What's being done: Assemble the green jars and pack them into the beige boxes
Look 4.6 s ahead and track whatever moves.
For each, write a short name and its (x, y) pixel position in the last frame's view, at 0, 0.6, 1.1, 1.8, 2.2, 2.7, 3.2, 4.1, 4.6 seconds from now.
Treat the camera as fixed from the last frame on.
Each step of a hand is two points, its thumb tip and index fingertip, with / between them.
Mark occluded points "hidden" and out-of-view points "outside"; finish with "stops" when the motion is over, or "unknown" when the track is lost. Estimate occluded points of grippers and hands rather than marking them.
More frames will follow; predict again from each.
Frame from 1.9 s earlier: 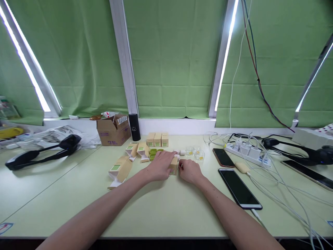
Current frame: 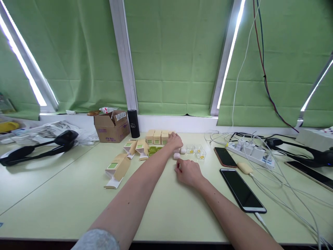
green square jar lid: (152, 155) (152, 155) (152, 155) (152, 155) (162, 155) (170, 158) (166, 158) (166, 167) (157, 153)
left hand: (181, 143)/(178, 136) (184, 141)/(180, 133) (155, 155)/(160, 157) unknown
right hand: (178, 169)/(179, 168) (178, 170)/(179, 168) (178, 170)/(178, 168) (178, 170)/(178, 169) (175, 166)/(173, 157) (171, 165)/(171, 153) (169, 168)/(170, 151) (167, 167)/(167, 162) (173, 169)/(167, 162)

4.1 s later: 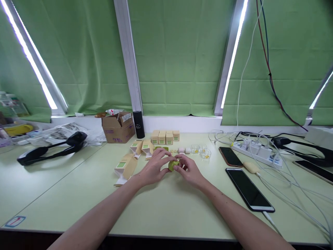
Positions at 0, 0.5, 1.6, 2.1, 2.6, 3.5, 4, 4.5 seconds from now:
green square jar lid: (173, 165) (164, 152) (168, 155) (171, 158) (172, 161) (172, 162) (172, 162) (172, 159)
small gold pin: (172, 154) (172, 154) (179, 157) (178, 157) (174, 161) hidden hidden (172, 159)
left hand: (168, 167)/(177, 160) (166, 158)/(163, 148) (169, 162)/(168, 151) (170, 165)/(170, 154) (172, 167)/(173, 155) (175, 168)/(174, 157) (175, 169)/(175, 158) (172, 164)/(172, 154)
right hand: (174, 166)/(174, 161) (179, 168)/(173, 162) (179, 156)/(181, 158) (178, 156)/(178, 155) (178, 161)/(174, 161) (177, 161)/(175, 164) (177, 162)/(175, 165) (178, 164)/(173, 153)

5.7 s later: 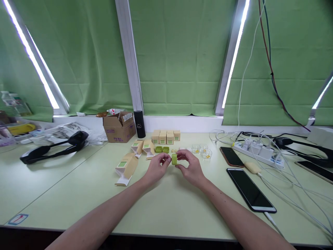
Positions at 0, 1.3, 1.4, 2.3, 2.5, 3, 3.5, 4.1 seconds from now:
left hand: (171, 158)/(171, 162) (170, 157)/(168, 160) (169, 156)/(168, 160) (172, 162)/(173, 153) stops

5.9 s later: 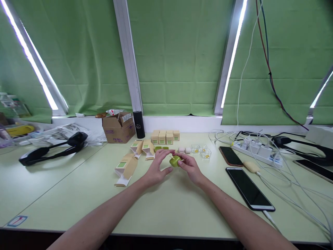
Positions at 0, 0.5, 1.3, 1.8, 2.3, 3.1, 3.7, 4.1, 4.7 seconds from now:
green square jar lid: (175, 161) (168, 154) (168, 153) (167, 153) (169, 155) (171, 157) stops
white cylindrical insert: hidden (181, 156) (182, 152) (180, 151) (179, 155) (176, 158) stops
left hand: (173, 168)/(175, 152) (168, 155)/(169, 149) (166, 152)/(168, 148) (166, 152)/(168, 148) (168, 153)/(169, 149) (172, 157)/(171, 153) (175, 162)/(170, 151) (174, 164)/(174, 151) (173, 164)/(174, 151)
right hand: (177, 160)/(173, 156) (185, 155)/(184, 152) (182, 153)/(182, 152) (182, 153)/(181, 151) (180, 154)/(180, 152) (174, 156)/(173, 156) (175, 156)/(173, 154) (176, 155)/(174, 158) (176, 155)/(174, 160)

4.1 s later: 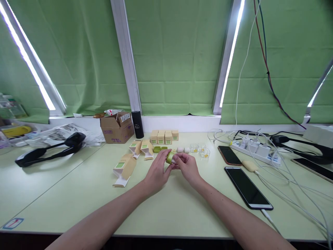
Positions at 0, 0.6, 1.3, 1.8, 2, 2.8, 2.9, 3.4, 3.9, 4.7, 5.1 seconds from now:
green square jar lid: (170, 158) (170, 158) (169, 159) (167, 158) (167, 160) (169, 159) (169, 159) (171, 158) (171, 159) (165, 150) (164, 150)
white cylindrical insert: (174, 159) (174, 160) (172, 161) (170, 160) (171, 160) (170, 160) (170, 159) (173, 153) (175, 155) (168, 153) (167, 152)
clear square jar: (204, 153) (204, 153) (204, 153) (204, 153) (204, 153) (204, 153) (204, 153) (204, 153) (204, 153) (204, 150) (176, 163)
left hand: (172, 164)/(172, 151) (172, 164)/(172, 151) (175, 160)/(178, 156) (173, 158)/(174, 153) (175, 162)/(174, 152) (174, 159)/(175, 155) (173, 158)/(175, 154) (166, 154)/(170, 152) (169, 163)/(173, 153) (166, 152)/(165, 153) (164, 150)/(164, 153)
right hand: (174, 155)/(172, 158) (174, 155)/(173, 160) (173, 163)/(168, 156) (173, 163)/(167, 155) (174, 163)/(167, 154) (173, 164)/(168, 152) (173, 164)/(170, 151) (175, 161)/(177, 152) (175, 155)/(176, 155) (204, 158)/(200, 158) (184, 169)/(179, 168)

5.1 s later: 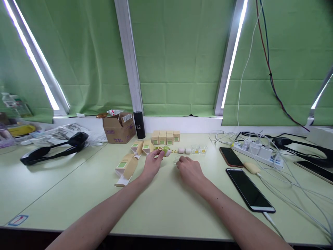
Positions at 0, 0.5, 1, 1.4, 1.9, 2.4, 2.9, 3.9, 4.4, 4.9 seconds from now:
green square jar lid: (165, 151) (164, 150) (164, 150) (163, 150) (164, 151) (168, 152) (170, 155) (173, 155) stops
white cylindrical insert: (168, 153) (167, 152) (167, 152) (166, 151) (167, 151) (171, 155) (172, 158) hidden hidden hidden
clear square jar: (177, 164) (176, 162) (175, 161) (178, 156) (178, 155) (176, 159) (175, 160) (176, 158) stops
left hand: (166, 150)/(166, 154) (165, 149)/(165, 153) (165, 149)/(165, 154) (162, 148)/(164, 152) (163, 148)/(165, 153) (168, 152)/(168, 156) (171, 155)/(170, 158) (173, 160)/(168, 151) (175, 162)/(170, 152) (173, 160)/(171, 152)
right hand: (185, 169)/(180, 169) (184, 167)/(181, 152) (176, 164)/(177, 155) (182, 152)/(180, 153) (182, 154)/(182, 151) (177, 162)/(178, 152) (177, 161)/(178, 153) (179, 158)/(180, 152) (177, 159)/(181, 149) (176, 161)/(177, 150)

